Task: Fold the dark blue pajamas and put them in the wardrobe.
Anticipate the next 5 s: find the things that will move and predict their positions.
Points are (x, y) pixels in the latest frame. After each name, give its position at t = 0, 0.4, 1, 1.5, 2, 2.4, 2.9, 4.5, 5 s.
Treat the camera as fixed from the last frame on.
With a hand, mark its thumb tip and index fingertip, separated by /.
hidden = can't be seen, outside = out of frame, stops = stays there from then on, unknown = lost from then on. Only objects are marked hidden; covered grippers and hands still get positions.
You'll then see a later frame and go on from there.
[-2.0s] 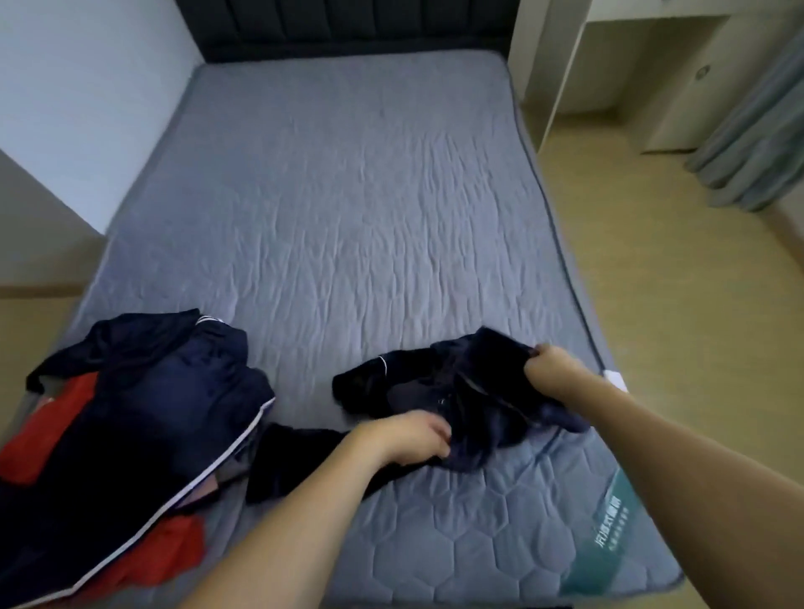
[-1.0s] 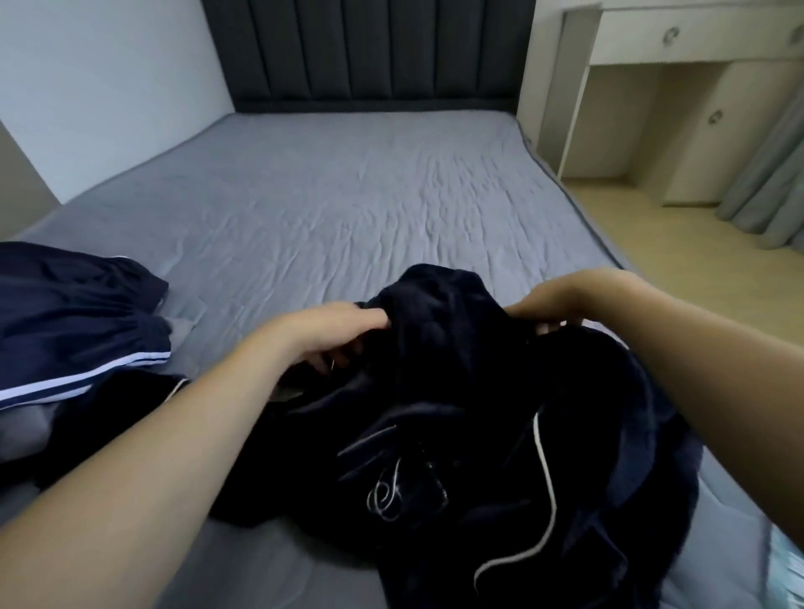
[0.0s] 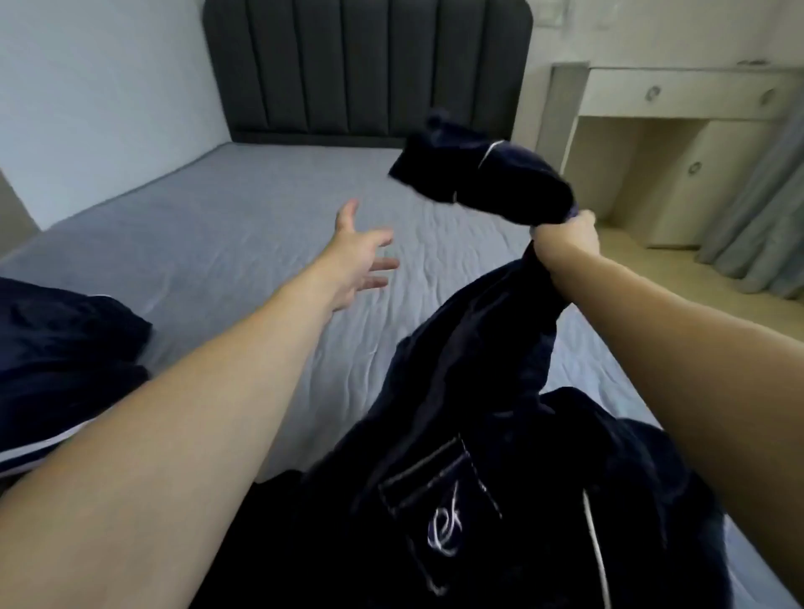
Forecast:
dark blue velvet pajama top: (502, 471) (513, 503) (606, 453) (418, 379) (421, 378) (431, 376) (471, 408) (470, 412) (461, 444)
left hand: (386, 232)/(366, 209) (424, 449)/(431, 416) (671, 608)/(543, 533) (279, 265)/(278, 255) (380, 313)/(368, 291) (378, 333)/(358, 315) (409, 401)/(440, 407) (327, 433)/(335, 394) unknown
right hand: (536, 229)/(558, 223) (459, 388)/(446, 334) (552, 197)/(552, 194) (521, 195)/(511, 196) (460, 292)/(465, 275) (457, 321)/(464, 305) (559, 412)/(553, 422) (641, 429)/(635, 425) unknown

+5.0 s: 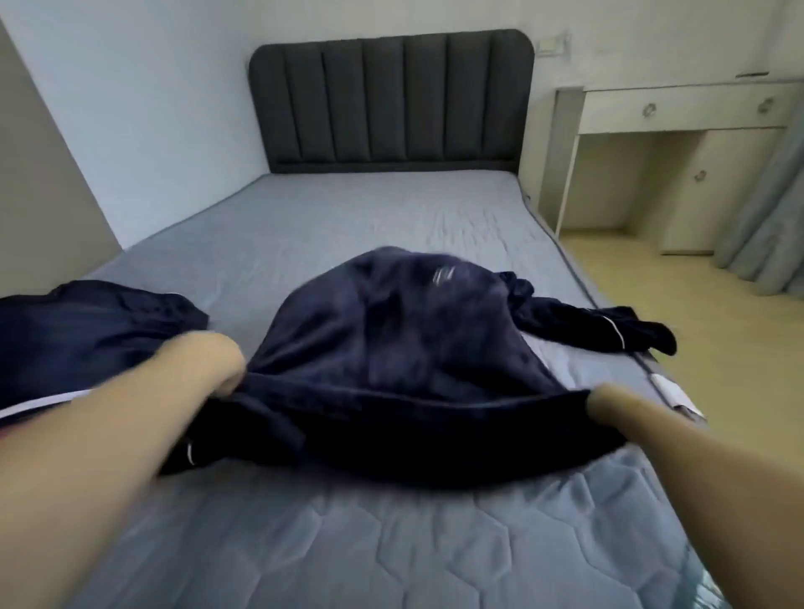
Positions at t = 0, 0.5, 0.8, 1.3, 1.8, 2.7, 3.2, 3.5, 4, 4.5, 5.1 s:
dark blue velvet pajama top: (431, 384) (426, 409) (419, 406) (432, 421) (447, 385) (435, 341) (428, 355) (412, 355) (374, 349) (380, 333) (342, 350)

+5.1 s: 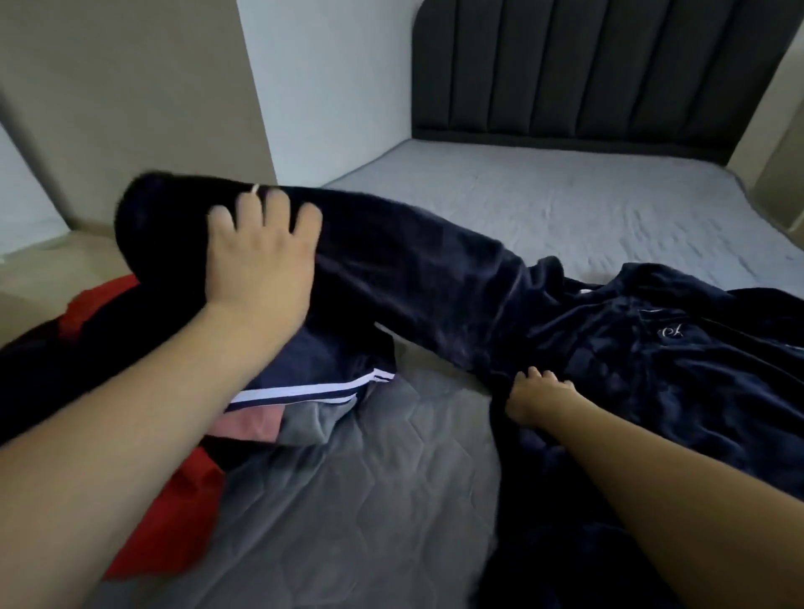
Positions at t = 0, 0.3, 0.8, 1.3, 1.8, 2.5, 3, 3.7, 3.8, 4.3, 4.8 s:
dark blue velvet pajama top: (628, 408) (608, 411) (625, 403) (705, 470) outside outside outside (661, 468) (655, 459) (663, 442) (697, 432)
left hand: (274, 255)/(289, 209) (272, 317)/(302, 277) (381, 301)/(389, 264) outside/(622, 550) outside outside outside (613, 325)/(581, 310) (634, 323)/(603, 315) (645, 297)/(639, 275) outside
right hand: (511, 396)/(520, 371) (453, 421)/(457, 356) (497, 399)/(503, 364) outside outside outside outside (766, 409)/(763, 398) (783, 387)/(787, 397) outside outside

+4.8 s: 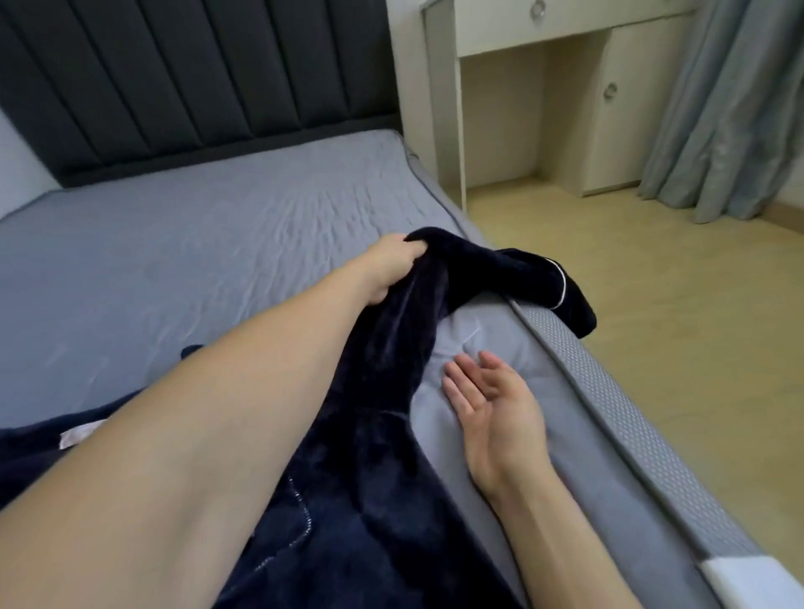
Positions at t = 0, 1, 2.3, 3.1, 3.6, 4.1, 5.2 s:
dark blue velvet pajama top: (301, 527) (327, 507) (261, 586) outside outside outside outside
left hand: (429, 251)/(432, 260) (560, 252)/(551, 286) (479, 468)/(504, 456) (199, 360)/(245, 376) (105, 411)/(122, 405) outside outside
right hand: (476, 372)/(469, 355) (625, 282)/(600, 272) (729, 320)/(717, 322) (458, 72)/(410, 117) (423, 458)/(443, 359) (398, 398)/(411, 342) (241, 411)/(284, 357)

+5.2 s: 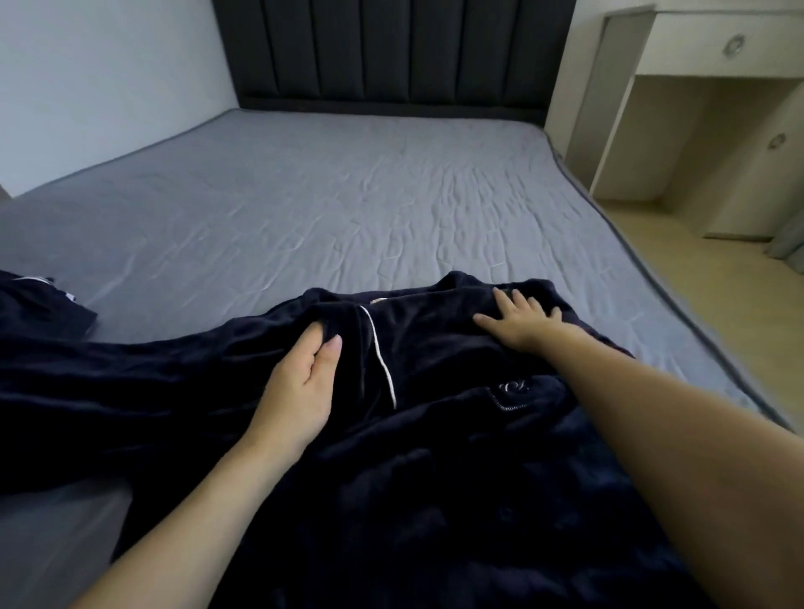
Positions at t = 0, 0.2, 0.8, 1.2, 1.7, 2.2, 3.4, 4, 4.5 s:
dark blue velvet pajama top: (421, 452) (412, 454) (401, 448) (317, 480) outside (146, 534) (450, 446) (417, 403) (418, 425)
left hand: (339, 334)/(353, 316) (323, 341)/(304, 309) (369, 375)/(354, 336) (73, 433)/(50, 403) outside outside (361, 366)/(326, 335) (247, 275)/(224, 286) (369, 351)/(347, 316)
right hand: (473, 315)/(494, 290) (489, 303)/(512, 290) (436, 339)/(455, 307) (227, 338)/(239, 296) outside outside (584, 328)/(589, 312) (519, 250)/(533, 255) (462, 337)/(464, 308)

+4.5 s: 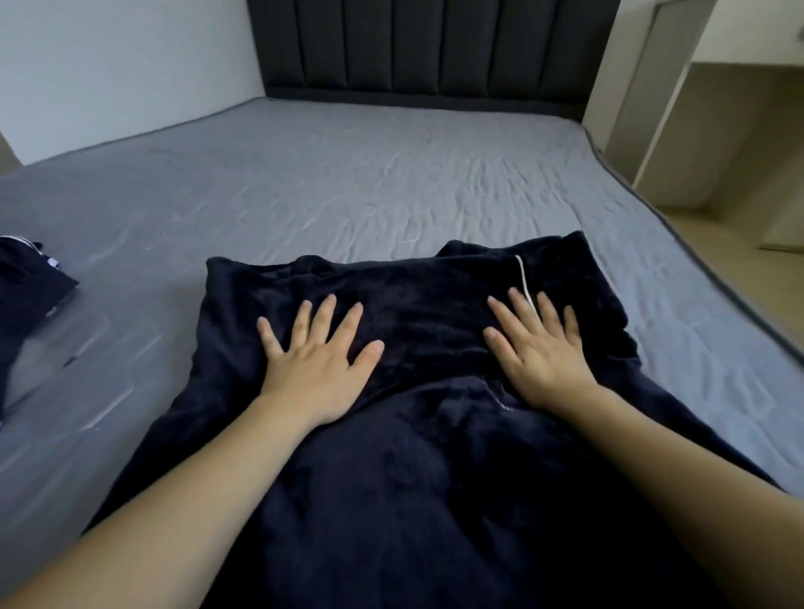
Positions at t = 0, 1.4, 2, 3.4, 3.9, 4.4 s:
dark blue velvet pajama top: (427, 433) outside (394, 476) (396, 371) (342, 374) (270, 294)
left hand: (374, 340)/(352, 299) outside (151, 363)/(181, 346) (284, 310)/(257, 278) (162, 349)/(203, 350) (87, 300)/(131, 294)
right hand: (486, 331)/(490, 298) outside (707, 418)/(697, 386) (447, 248)/(447, 230) (237, 278)/(284, 282) (179, 126)/(181, 124)

